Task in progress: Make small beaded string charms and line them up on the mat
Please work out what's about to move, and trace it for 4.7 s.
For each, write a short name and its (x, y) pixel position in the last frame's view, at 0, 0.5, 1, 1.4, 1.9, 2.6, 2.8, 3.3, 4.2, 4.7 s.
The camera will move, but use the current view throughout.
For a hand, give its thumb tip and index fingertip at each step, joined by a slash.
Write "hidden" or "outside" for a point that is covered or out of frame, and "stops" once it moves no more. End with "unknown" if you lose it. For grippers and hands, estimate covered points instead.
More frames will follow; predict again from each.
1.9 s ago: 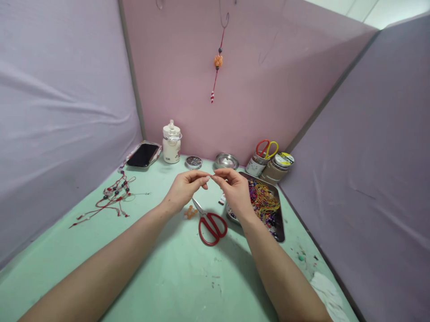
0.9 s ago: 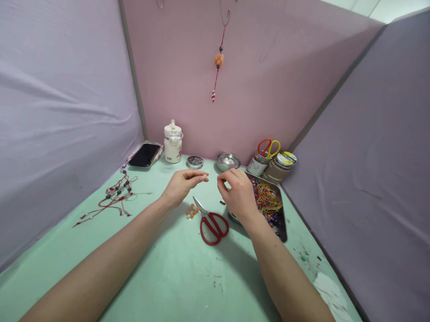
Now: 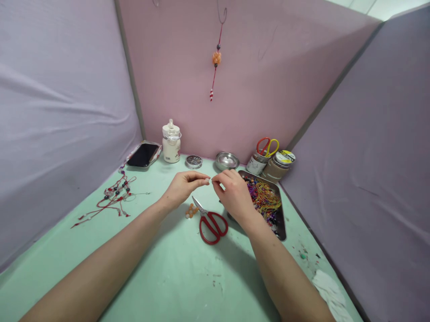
orange bead cluster on clear string: (191, 211) (191, 211) (191, 211) (191, 211) (191, 212) (190, 211) (191, 211) (193, 203) stops
small white bead: (208, 182) (208, 180) (208, 179) hidden hidden (202, 176) (200, 176) (200, 186) (205, 189) (205, 194)
left hand: (210, 181)/(210, 179) (211, 182)/(212, 182) (208, 176)/(210, 178) (206, 174)/(206, 176) (199, 173)/(202, 173) (198, 165)/(197, 170) (192, 162)/(192, 167) (201, 168)/(199, 165) (211, 178)/(210, 179) (212, 176)/(208, 178)
right hand: (214, 180)/(212, 185) (211, 181)/(207, 183) (211, 177)/(211, 179) (209, 181)/(209, 176) (213, 180)/(211, 175) (215, 175)/(213, 176) (216, 174)/(214, 175) (216, 174)/(217, 174) (211, 177)/(212, 178) (211, 176)/(212, 178)

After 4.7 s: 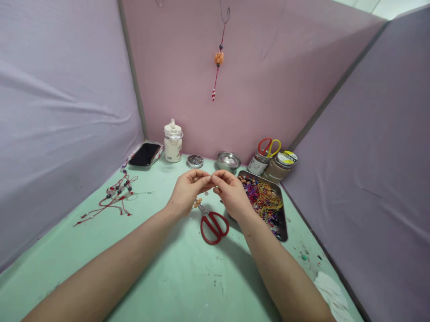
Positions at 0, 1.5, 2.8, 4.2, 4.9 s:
orange bead cluster on clear string: (197, 203) (193, 206) (182, 239) (179, 236) (177, 238)
small white bead: (206, 193) hidden (188, 226) (184, 222) (184, 220)
left hand: (214, 176)/(210, 178) (205, 171)/(200, 165) (193, 182)/(189, 179) (192, 191)/(189, 188) (201, 199)/(199, 197)
right hand: (213, 176)/(213, 178) (199, 188)/(198, 190) (196, 231)/(190, 226) (202, 222)/(197, 218) (202, 190)/(201, 194)

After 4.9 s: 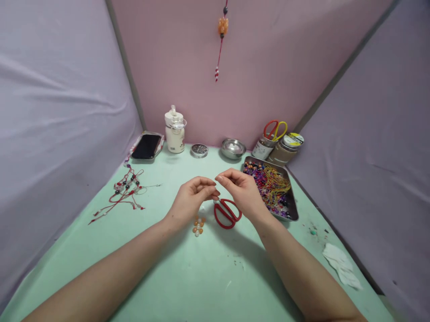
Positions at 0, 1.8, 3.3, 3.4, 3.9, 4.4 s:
orange bead cluster on clear string: (198, 226) (206, 222) (211, 235) (212, 234) (210, 234) (208, 239)
left hand: (217, 187)/(214, 185) (219, 180)/(214, 183) (223, 200)/(217, 198) (226, 204)/(219, 202) (226, 210)/(221, 210) (233, 218)/(223, 217)

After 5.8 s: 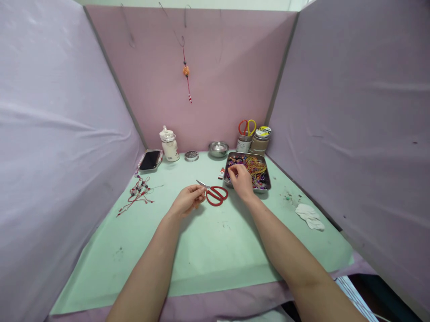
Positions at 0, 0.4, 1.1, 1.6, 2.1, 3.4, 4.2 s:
left hand: (207, 187)/(206, 191) (208, 187)/(206, 191) (210, 188)/(207, 193) (209, 189)/(206, 194) (210, 189)/(207, 195) (210, 192)/(210, 193) (202, 181)/(202, 182)
right hand: (229, 170)/(228, 171) (226, 172)/(225, 173) (216, 181)/(215, 180) (214, 182)/(213, 182) (214, 183)/(213, 183) (208, 188)/(207, 189) (228, 174)/(225, 176)

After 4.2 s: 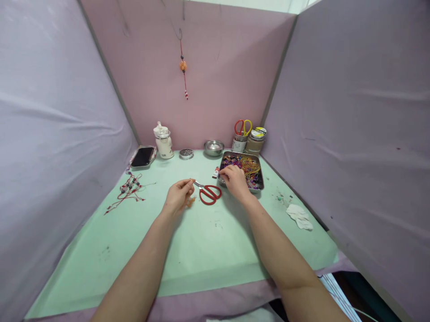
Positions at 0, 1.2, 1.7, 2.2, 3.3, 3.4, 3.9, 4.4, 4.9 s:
small orange bead: hidden hidden hidden (215, 153) (204, 177) (204, 177) (203, 179) (197, 181) (196, 180)
left hand: (195, 180)/(195, 181) (189, 175)/(188, 176) (189, 176)/(189, 177) (187, 176)/(187, 175) (196, 181)/(197, 180) (196, 181)/(198, 180) (197, 181)/(197, 180) (199, 182)/(198, 181) (195, 181)/(196, 180)
right hand: (222, 173)/(219, 175) (240, 154)/(238, 154) (238, 156)/(237, 156) (216, 153)/(215, 150) (207, 178)/(208, 174) (206, 177)/(209, 174) (204, 179)/(207, 173) (198, 183)/(200, 180) (195, 175)/(197, 176)

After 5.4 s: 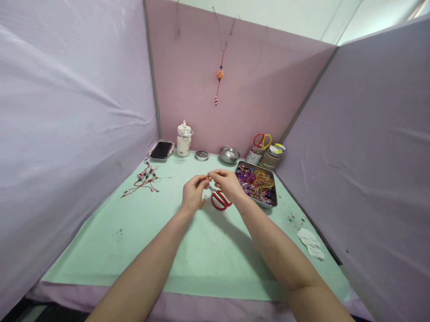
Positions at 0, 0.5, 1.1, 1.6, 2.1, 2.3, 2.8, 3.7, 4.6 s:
orange bead cluster on clear string: (202, 203) (199, 203) (198, 202) (198, 202) (199, 201) (200, 197) (200, 188) (200, 203) (202, 214)
small orange bead: (208, 178) (201, 186) hidden hidden hidden hidden hidden hidden hidden
left hand: (209, 180)/(210, 178) (202, 175)/(203, 169) (209, 179)/(210, 178) (207, 176)/(207, 178) (204, 174)/(204, 175) (202, 168)/(200, 169) (189, 161)/(188, 163) (188, 172)/(186, 175) (193, 193)/(192, 190)
right hand: (209, 173)/(208, 175) (206, 166)/(206, 168) (207, 164)/(207, 166) (208, 168)/(206, 169) (209, 169)/(209, 172) (213, 165)/(213, 167) (222, 160)/(222, 163) (226, 172)/(225, 175) (223, 197)/(222, 196)

